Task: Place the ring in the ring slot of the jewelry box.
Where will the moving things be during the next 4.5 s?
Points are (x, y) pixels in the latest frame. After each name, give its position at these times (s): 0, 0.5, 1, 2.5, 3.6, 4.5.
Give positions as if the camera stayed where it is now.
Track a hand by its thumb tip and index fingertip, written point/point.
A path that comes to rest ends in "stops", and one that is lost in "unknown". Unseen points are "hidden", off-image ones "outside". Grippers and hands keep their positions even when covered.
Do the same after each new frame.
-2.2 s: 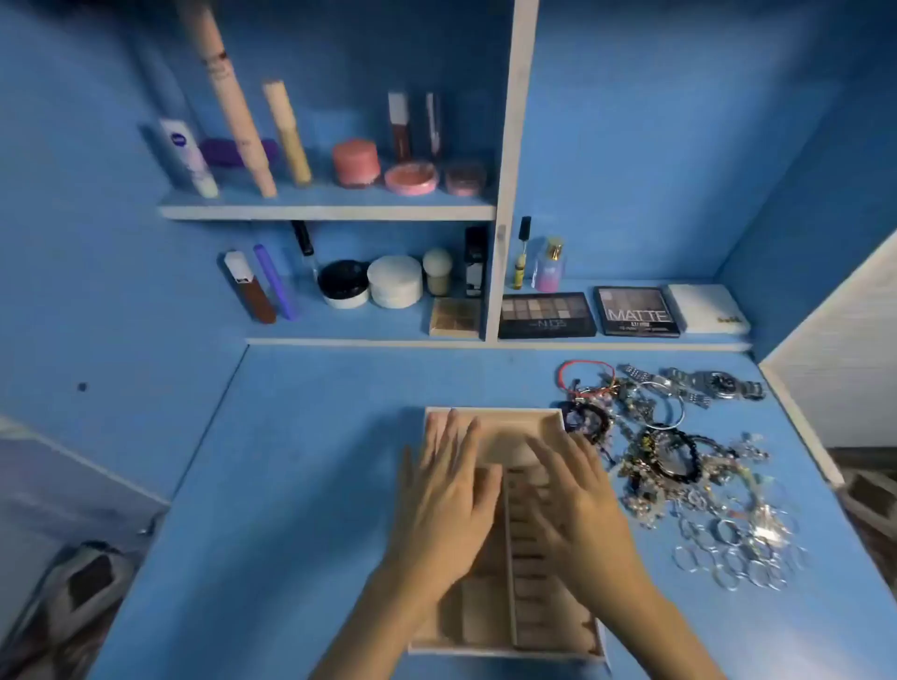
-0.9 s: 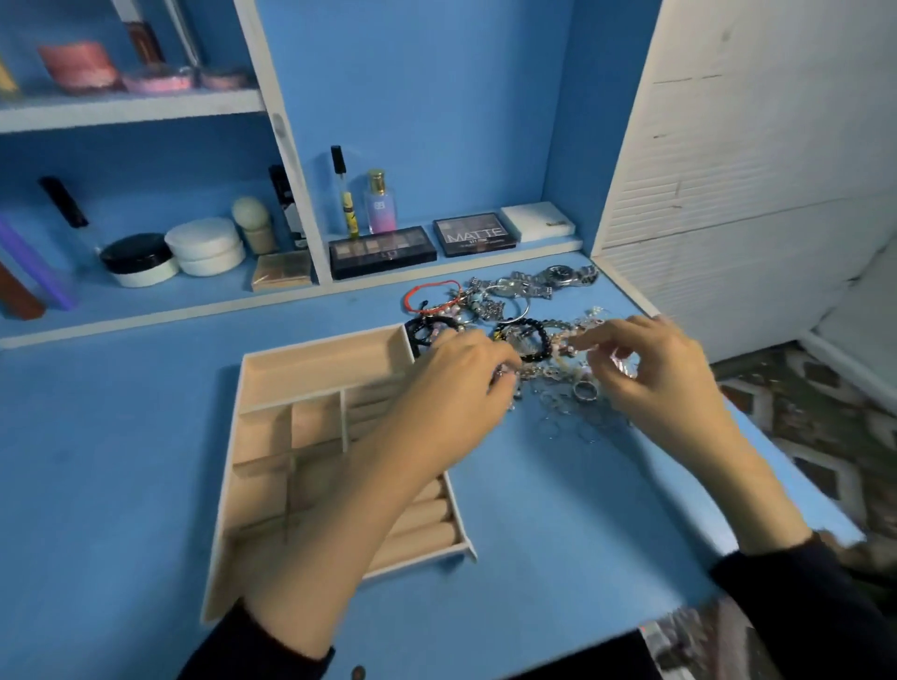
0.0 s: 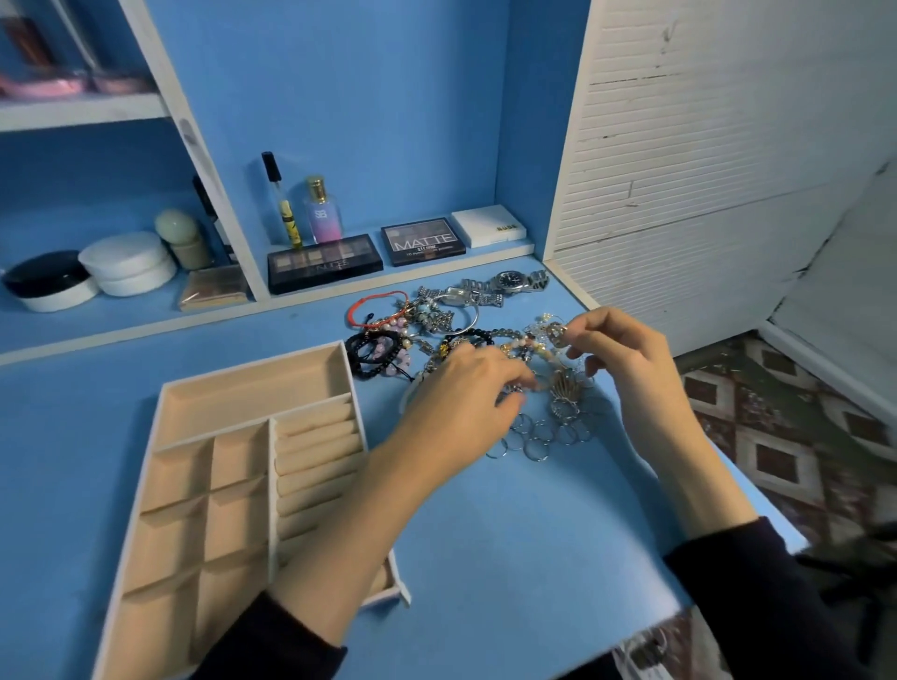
chunky ornate silver ring: (558, 334) (561, 339) (334, 374) (281, 431) hidden (304, 428)
openwork silver ring: hidden (539, 394) (299, 359) (302, 368) (364, 408) (356, 418)
left hand: (526, 383)/(540, 373) (551, 395)/(561, 385) (270, 366)/(285, 351) (252, 378)/(264, 362) (333, 405)/(347, 386) (301, 426)/(310, 416)
right hand: (566, 337)/(561, 342) (567, 335)/(568, 342) (337, 364)/(335, 373) (282, 425)/(281, 416) (346, 324)/(334, 340) (333, 415)/(320, 412)

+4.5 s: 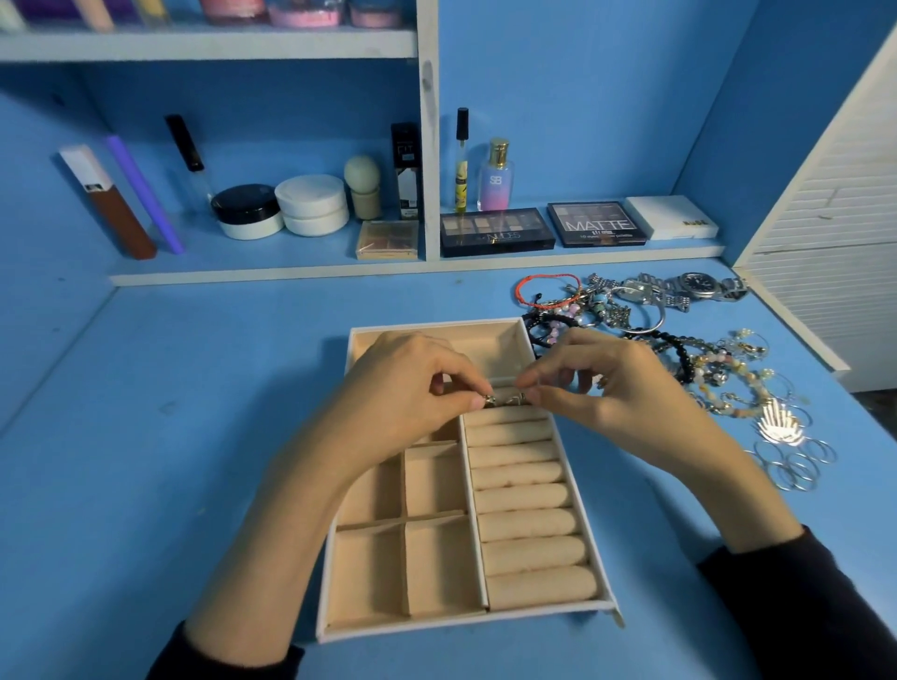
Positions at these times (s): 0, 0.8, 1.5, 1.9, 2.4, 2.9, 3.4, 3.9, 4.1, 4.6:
chunky ornate silver ring: (492, 402) (482, 400) (473, 399) stops
thin silver ring: hidden hidden hidden (715, 453) (701, 428) (617, 388) (493, 430) (481, 441) (482, 442) hidden
thin silver ring: hidden hidden hidden hidden (663, 471) (547, 402) (482, 398) (472, 391) (471, 390) (518, 422)
left hand: (491, 400)/(502, 392) (656, 410)/(666, 397) (721, 472)/(704, 454) (712, 468)/(691, 444) (694, 470)/(690, 461) (569, 396)/(574, 376) (484, 399)/(489, 381) (481, 394)/(479, 382) (481, 393)/(476, 384) (521, 425)/(524, 418)
right hand: (523, 396)/(514, 390) (696, 365)/(682, 367) (730, 494)/(730, 469) (714, 456)/(727, 453) (704, 421)/(710, 420) (627, 391)/(624, 386) (499, 430)/(498, 428) (493, 434)/(476, 431) (498, 436)/(484, 434) (556, 372)/(539, 371)

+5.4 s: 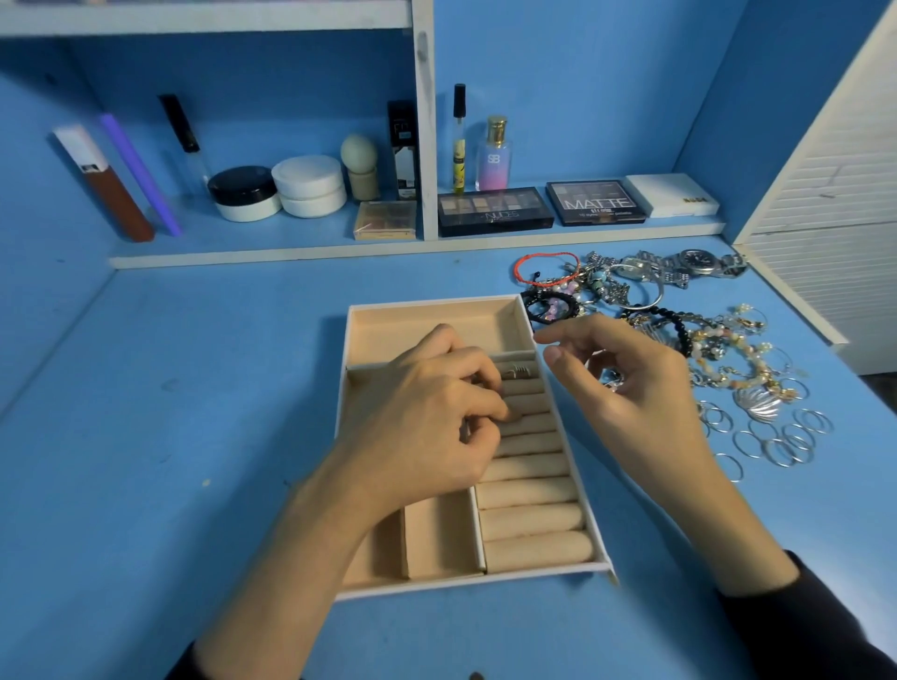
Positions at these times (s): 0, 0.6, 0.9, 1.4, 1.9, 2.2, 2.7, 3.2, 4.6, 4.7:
thin silver ring: (729, 468) (729, 468) (729, 467) (728, 465) (728, 463) (715, 456) (694, 442) (678, 415) (529, 414) (529, 414)
thin silver ring: hidden hidden hidden hidden hidden (666, 433) (664, 438) (592, 420) (480, 398) (480, 398)
left hand: (490, 411)/(514, 429) (586, 383)/(598, 380) (693, 422)/(697, 410) (702, 408)/(705, 406) (726, 427)/(703, 407) (701, 435)/(692, 420) (692, 447)/(683, 427) (619, 419)/(623, 413) (490, 397)/(489, 389) (490, 398)/(489, 390)
right hand: (551, 348)/(535, 342) (639, 369)/(629, 368) (726, 462)/(727, 441) (711, 473)/(723, 452) (713, 460)/(726, 445) (701, 446)/(713, 439) (692, 448)/(693, 429) (677, 418)/(673, 402) (542, 399)/(526, 395) (540, 399)/(533, 388)

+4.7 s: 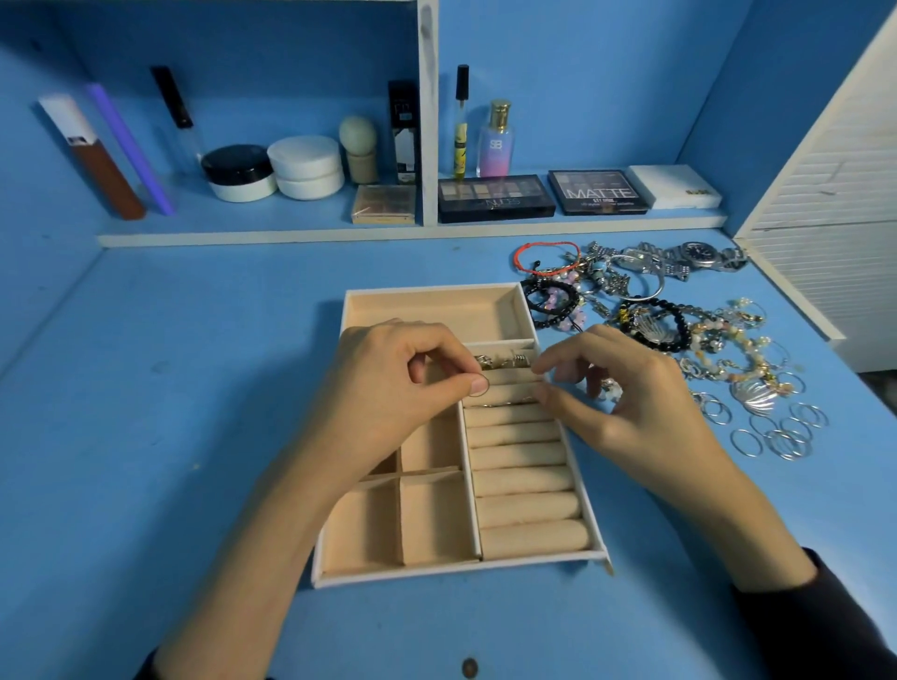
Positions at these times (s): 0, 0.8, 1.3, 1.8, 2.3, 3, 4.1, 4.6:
thin silver ring: (478, 386) (486, 423) (482, 425) (479, 424) (476, 424) (471, 425) hidden hidden
thin silver ring: hidden hidden hidden hidden hidden (787, 443) (614, 357) (534, 363)
thin silver ring: hidden hidden hidden hidden hidden (754, 440) (536, 360) (507, 384)
left hand: (489, 385)/(488, 377) (499, 420)/(500, 422) (474, 417)/(497, 423) (478, 404)/(510, 408) (652, 387)/(680, 389) (780, 442)/(761, 418) (540, 355)/(566, 342) (507, 380)/(519, 379)
right hand: (539, 388)/(532, 376) (546, 370)/(542, 351) (551, 366)/(547, 347) (558, 360)/(550, 343) (733, 371)/(731, 372) (773, 448)/(782, 430) (617, 364)/(606, 350) (539, 371)/(528, 354)

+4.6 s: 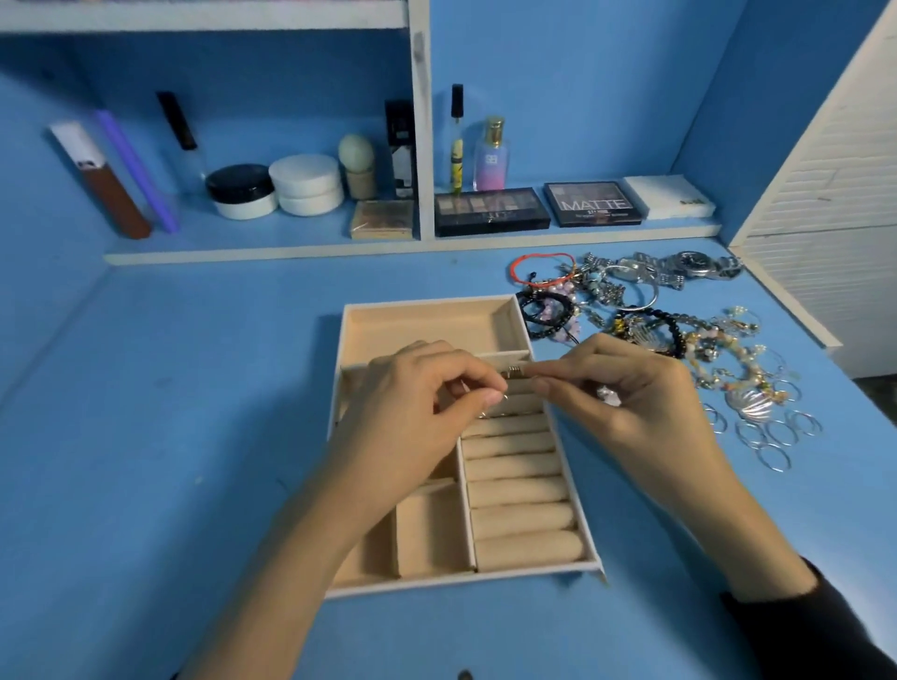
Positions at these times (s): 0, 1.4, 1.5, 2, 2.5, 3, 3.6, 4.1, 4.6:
thin silver ring: (527, 376) (513, 427) (508, 429) stops
thin silver ring: (500, 397) (473, 378) (470, 378) (474, 382) (507, 427) (509, 429) stops
left hand: (501, 393)/(512, 391) (475, 374)/(499, 377) (468, 375)/(496, 375) (473, 382)/(500, 377) (507, 427)/(511, 426) (517, 422)/(513, 431) (704, 414)/(708, 407) (810, 463)/(801, 428) (785, 458)/(772, 421)
right hand: (532, 383)/(521, 366) (523, 420)/(506, 407) (520, 426)/(503, 413) (525, 424)/(515, 417) (529, 423)/(530, 429) (546, 381)/(543, 392) (753, 401)/(754, 400) (776, 442)/(786, 420) (771, 439)/(768, 417)

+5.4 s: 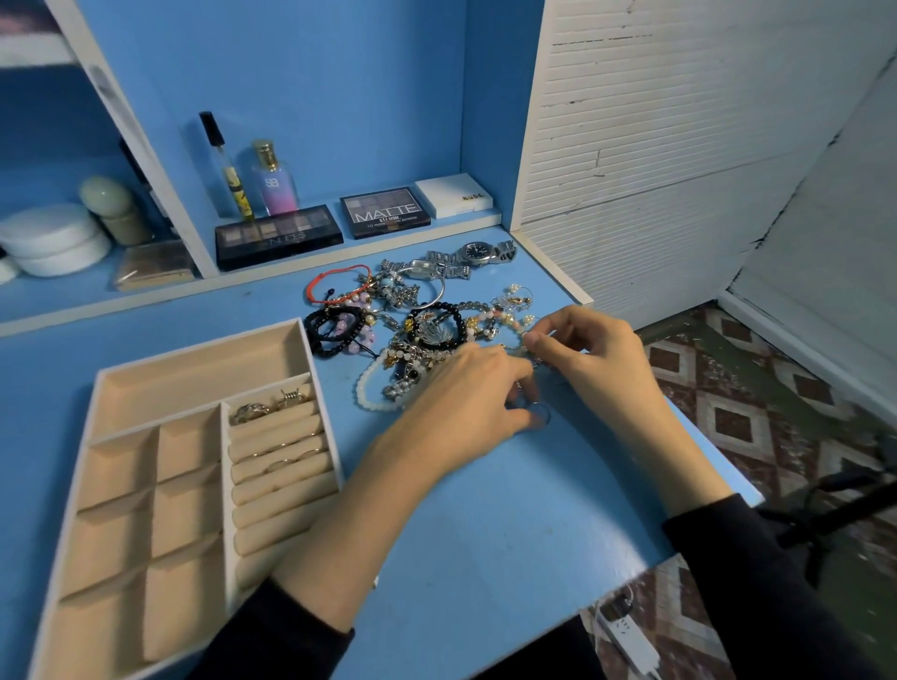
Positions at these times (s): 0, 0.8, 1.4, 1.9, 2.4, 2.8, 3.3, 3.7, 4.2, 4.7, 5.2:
thin silver ring: (538, 412) (274, 424) (252, 485) (256, 493) stops
thin silver ring: (527, 341) (330, 382) (268, 439) (274, 465) (268, 483) (264, 482) (281, 482) stops
left hand: (554, 410)/(542, 391) (280, 420)/(269, 412) (245, 479)/(243, 495) (256, 487)/(264, 489) (221, 426)/(239, 405) (197, 421)/(221, 400) (205, 421)/(228, 400) (240, 411)/(255, 397) (485, 381)/(498, 374) (508, 377)/(518, 369) (508, 378)/(519, 369)
right hand: (524, 334)/(529, 344) (323, 379)/(338, 391) (259, 439)/(276, 443) (264, 468)/(282, 471) (262, 483)/(276, 488) (256, 478)/(259, 483) (279, 478)/(274, 484) (289, 431)/(278, 434) (535, 352)/(537, 347) (541, 370)/(555, 366) (530, 356)/(532, 357)

